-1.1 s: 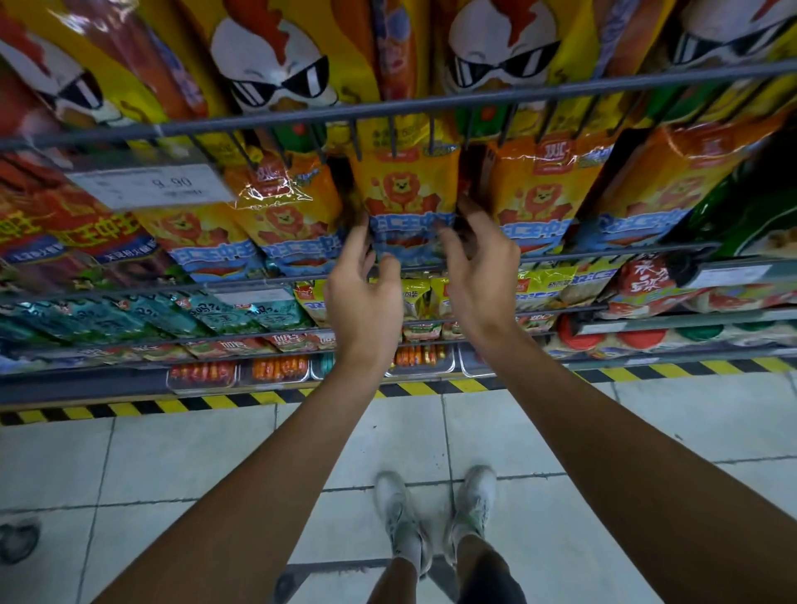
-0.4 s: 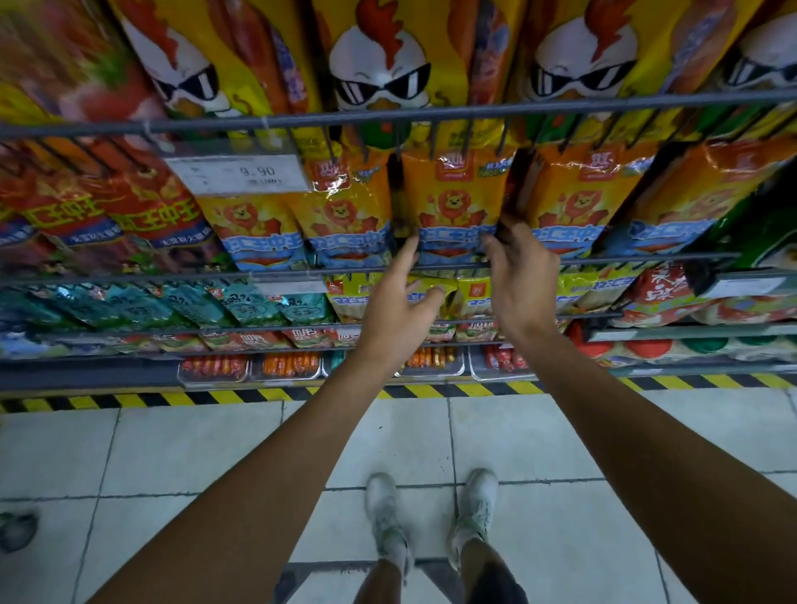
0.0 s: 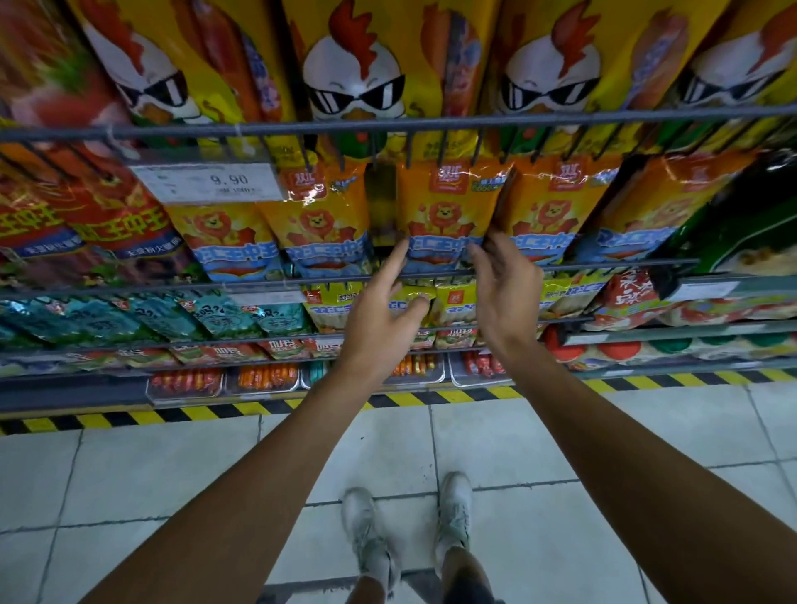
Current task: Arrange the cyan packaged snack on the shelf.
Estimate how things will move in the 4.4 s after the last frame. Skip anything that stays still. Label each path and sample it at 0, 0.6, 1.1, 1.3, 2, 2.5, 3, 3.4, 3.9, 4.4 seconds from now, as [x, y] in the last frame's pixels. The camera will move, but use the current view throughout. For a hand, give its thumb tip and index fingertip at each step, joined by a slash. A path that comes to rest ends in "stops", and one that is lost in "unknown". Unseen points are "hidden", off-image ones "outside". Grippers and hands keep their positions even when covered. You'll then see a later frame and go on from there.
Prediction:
orange lion sausage pack: [319, 224] [319, 224] [321, 222] [331, 220] [336, 230] stops
left hand: [426, 293]/[403, 236] [373, 298]/[363, 250] [325, 280]/[287, 233] [324, 277]/[294, 229] [256, 288]/[208, 248] [174, 355]/[158, 305] [46, 332]/[42, 281] [88, 276]/[75, 229] [84, 251]/[81, 226] [69, 217]/[70, 219]
right hand: [476, 243]/[474, 237] [485, 260]/[496, 231] [353, 250]/[371, 224] [361, 242]/[379, 222] [362, 293]/[387, 245] [308, 344]/[316, 276] [135, 339]/[165, 278] [92, 282]/[167, 237] [160, 251]/[177, 257] [165, 241]/[185, 263]

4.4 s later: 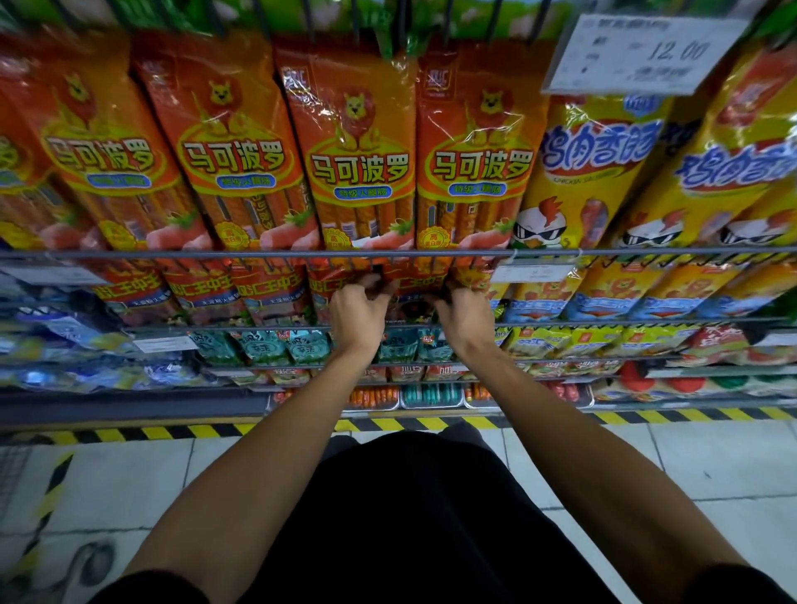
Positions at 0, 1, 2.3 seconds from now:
left hand: [391, 281]/[376, 280] [312, 350]/[312, 305] [223, 347]/[220, 295]
right hand: [436, 297]/[446, 312] [371, 345]/[372, 300] [264, 332]/[288, 292]

